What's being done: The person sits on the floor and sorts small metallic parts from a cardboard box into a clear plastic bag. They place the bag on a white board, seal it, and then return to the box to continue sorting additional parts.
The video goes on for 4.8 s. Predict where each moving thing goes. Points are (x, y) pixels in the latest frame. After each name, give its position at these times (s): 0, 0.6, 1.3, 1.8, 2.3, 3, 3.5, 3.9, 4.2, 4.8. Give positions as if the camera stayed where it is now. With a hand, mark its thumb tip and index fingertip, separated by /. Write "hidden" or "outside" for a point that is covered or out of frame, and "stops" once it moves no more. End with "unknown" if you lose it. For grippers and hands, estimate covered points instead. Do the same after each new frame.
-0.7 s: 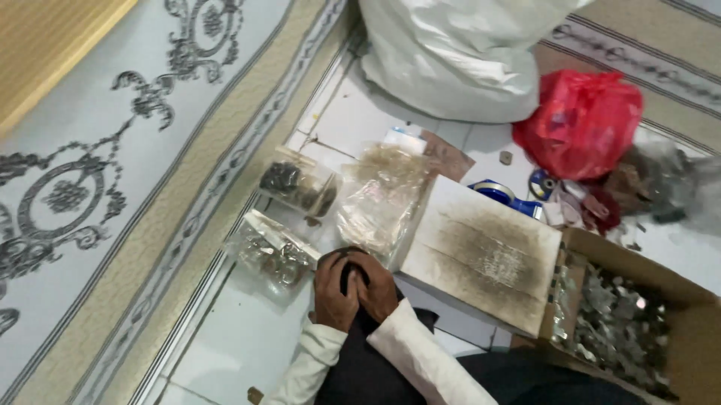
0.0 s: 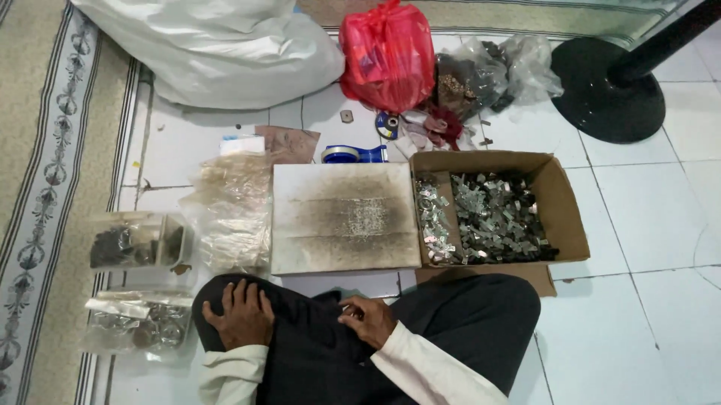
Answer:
left hand: (260, 292)/(254, 288) (281, 286)/(281, 272) (427, 232)/(428, 232) (428, 230)/(426, 235) (430, 233)/(428, 234) (430, 230)/(429, 235) (433, 227)/(431, 233) (435, 222)/(434, 225) (440, 218)/(439, 220) (441, 220)/(439, 209)
right hand: (340, 318)/(340, 306) (354, 301)/(355, 292) (456, 239)/(448, 231) (452, 239)/(451, 236) (455, 239)/(452, 236) (453, 240)/(448, 234) (452, 238)/(446, 233) (449, 234)/(452, 228) (453, 225)/(456, 222) (450, 231)/(448, 227)

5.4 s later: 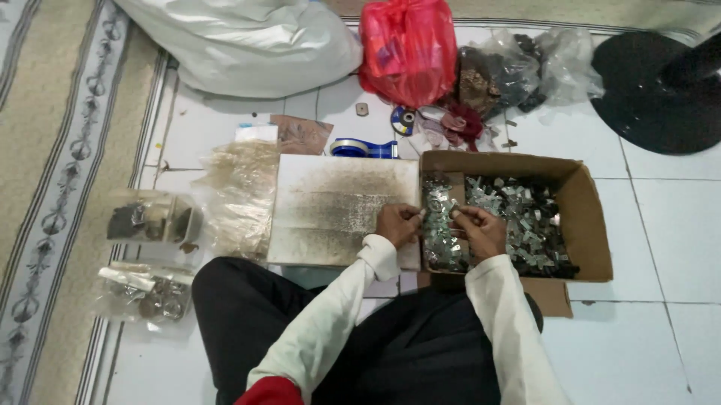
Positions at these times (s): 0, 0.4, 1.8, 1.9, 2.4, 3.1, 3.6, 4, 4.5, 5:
small silver metal plate: (422, 211) (314, 208) (294, 206) (294, 206) (294, 206) (294, 206) (294, 206) (294, 206) hidden hidden
small silver metal plate: (454, 209) (335, 209) (298, 217) (298, 217) (298, 217) (298, 217) (298, 217) (298, 217) hidden hidden
small silver metal plate: hidden hidden hidden hidden hidden (454, 205) (452, 211) (418, 204) (314, 202) hidden
small silver metal plate: hidden hidden hidden hidden hidden (459, 221) (460, 221) (457, 220) (327, 214) (339, 211)
left hand: (415, 218)/(419, 213) (312, 210)/(312, 205) (442, 232)/(440, 239) (443, 231)/(441, 239) (444, 231)/(442, 236) (450, 217)/(450, 211) (458, 211)/(462, 211) (416, 203)/(419, 198) (311, 201)/(313, 194) (331, 190)/(333, 180)
right hand: (451, 213)/(458, 211) (340, 218)/(341, 210) (464, 238)/(461, 239) (464, 238)/(461, 239) (463, 236)/(464, 239) (458, 223)/(462, 223) (456, 224)/(464, 224) (459, 221)/(460, 219) (325, 219)/(330, 217) (342, 214)/(342, 209)

